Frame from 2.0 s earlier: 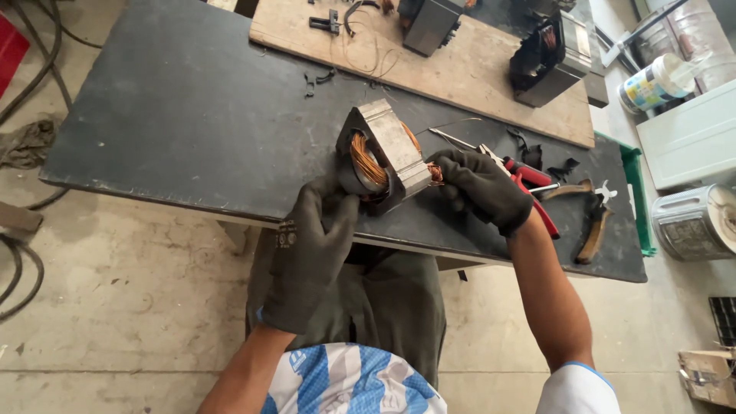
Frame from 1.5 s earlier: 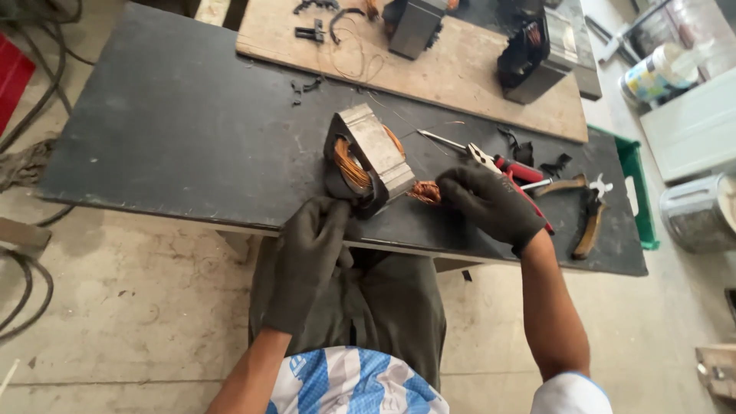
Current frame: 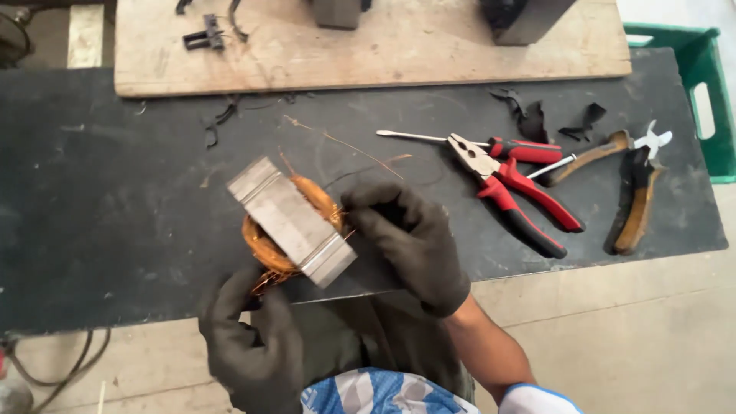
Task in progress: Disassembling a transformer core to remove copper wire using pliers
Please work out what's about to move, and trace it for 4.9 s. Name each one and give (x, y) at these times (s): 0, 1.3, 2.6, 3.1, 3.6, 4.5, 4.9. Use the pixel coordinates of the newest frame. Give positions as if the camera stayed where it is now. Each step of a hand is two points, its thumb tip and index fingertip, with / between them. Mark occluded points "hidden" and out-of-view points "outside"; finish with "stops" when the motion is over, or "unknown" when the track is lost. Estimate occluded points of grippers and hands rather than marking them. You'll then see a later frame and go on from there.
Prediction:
steel transformer core with copper windings: (291, 223) (308, 226) (299, 226) (324, 235) (319, 238) (314, 230) (315, 233)
twisted bundle of copper wire: (267, 282) (264, 268) (355, 191) (291, 188) stops
left hand: (268, 295)/(246, 274) (200, 247)/(170, 229) (289, 241)/(259, 198) (330, 301)/(302, 280) (314, 282)/(255, 231) (320, 268)/(289, 203) (326, 295)/(297, 205)
right hand: (356, 214)/(352, 205) (340, 237)/(333, 202) (334, 304)/(351, 206) (366, 245)/(376, 191) (363, 283)/(346, 275) (386, 285)/(370, 250) (376, 291)/(360, 252)

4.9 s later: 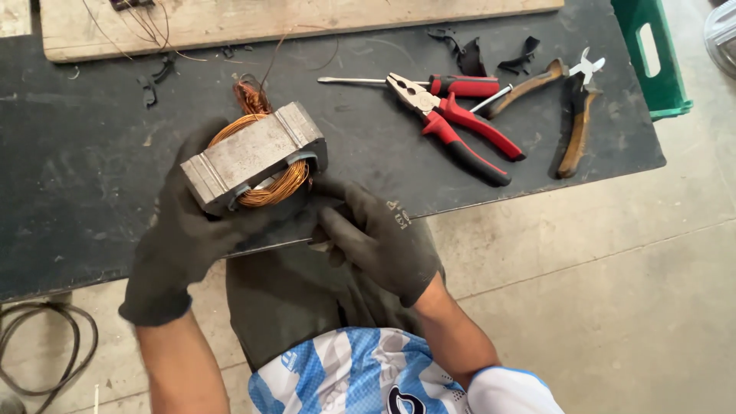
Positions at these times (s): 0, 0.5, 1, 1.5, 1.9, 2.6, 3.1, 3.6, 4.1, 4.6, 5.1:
steel transformer core with copper windings: (254, 159) (258, 158) (279, 170) (242, 162) (262, 165) (269, 170) (268, 167) (265, 172) (267, 163) (266, 167) (262, 180)
left hand: (272, 217)/(234, 133) (242, 221)/(204, 165) (282, 241)/(229, 210) (260, 220)/(226, 216) (265, 230)/(221, 205) (266, 230)/(227, 202) (264, 231)/(225, 204) (252, 234)/(211, 201) (252, 189)/(232, 169) (248, 197)/(217, 152) (212, 221)/(201, 164)
right hand: (321, 212)/(306, 181) (316, 201)/(320, 208) (302, 225)/(301, 207) (288, 213)/(271, 200) (304, 213)/(290, 205) (300, 215)/(291, 203) (290, 228)/(294, 203) (328, 192)/(319, 195) (283, 183)/(298, 231) (287, 190)/(285, 220) (288, 208)/(300, 242)

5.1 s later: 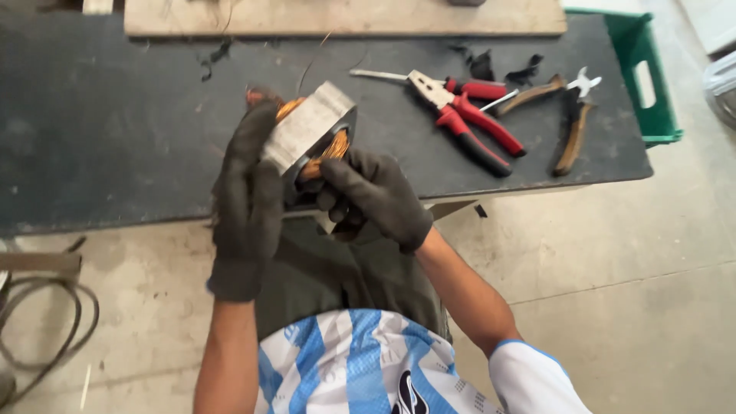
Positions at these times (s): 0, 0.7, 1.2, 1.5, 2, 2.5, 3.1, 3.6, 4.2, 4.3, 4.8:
steel transformer core with copper windings: (309, 136) (308, 138) (308, 141) (308, 138) (362, 159) (377, 147) (369, 146) stops
twisted bundle of copper wire: (260, 97) (260, 97) (260, 97) (260, 97) (260, 97) (293, 176) (273, 194) (309, 198) (156, 193) (129, 188) (233, 203)
left hand: (270, 157)/(266, 112) (307, 198)/(264, 180) (302, 195)/(267, 178) (305, 186)/(270, 175) (348, 237)/(340, 209) (290, 212)/(280, 199) (267, 195)/(278, 173) (306, 203)/(299, 180) (143, 197)/(136, 181) (125, 193)/(114, 175) (242, 197)/(229, 175)
right hand: (326, 163)/(331, 197) (345, 190)/(340, 159) (348, 192)/(342, 155) (333, 202)/(334, 158) (346, 207)/(357, 165) (379, 195)/(386, 146) (377, 191)/(379, 140) (393, 215)/(387, 208) (420, 192)/(413, 193) (441, 152)/(435, 157) (348, 129)/(341, 136)

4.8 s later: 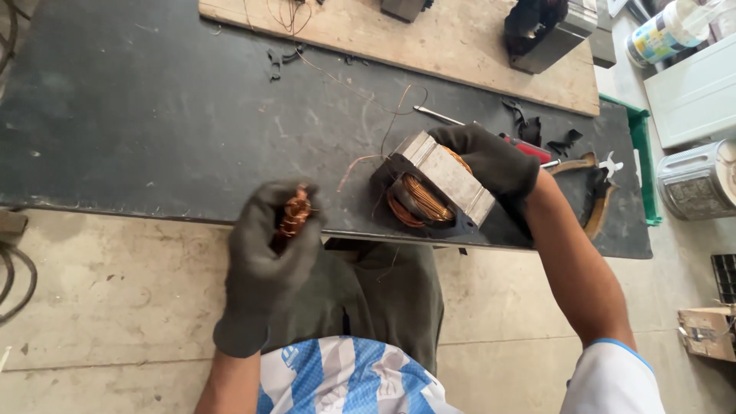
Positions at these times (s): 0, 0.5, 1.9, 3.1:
twisted bundle of copper wire: (293, 216) (363, 226) (374, 231) (380, 250)
left hand: (315, 215)/(308, 190) (388, 226)/(368, 195) (408, 224)/(391, 223) (408, 242)/(409, 207)
right hand: (424, 164)/(413, 167) (432, 155)/(413, 156) (454, 177)/(436, 169) (459, 171)/(434, 165)

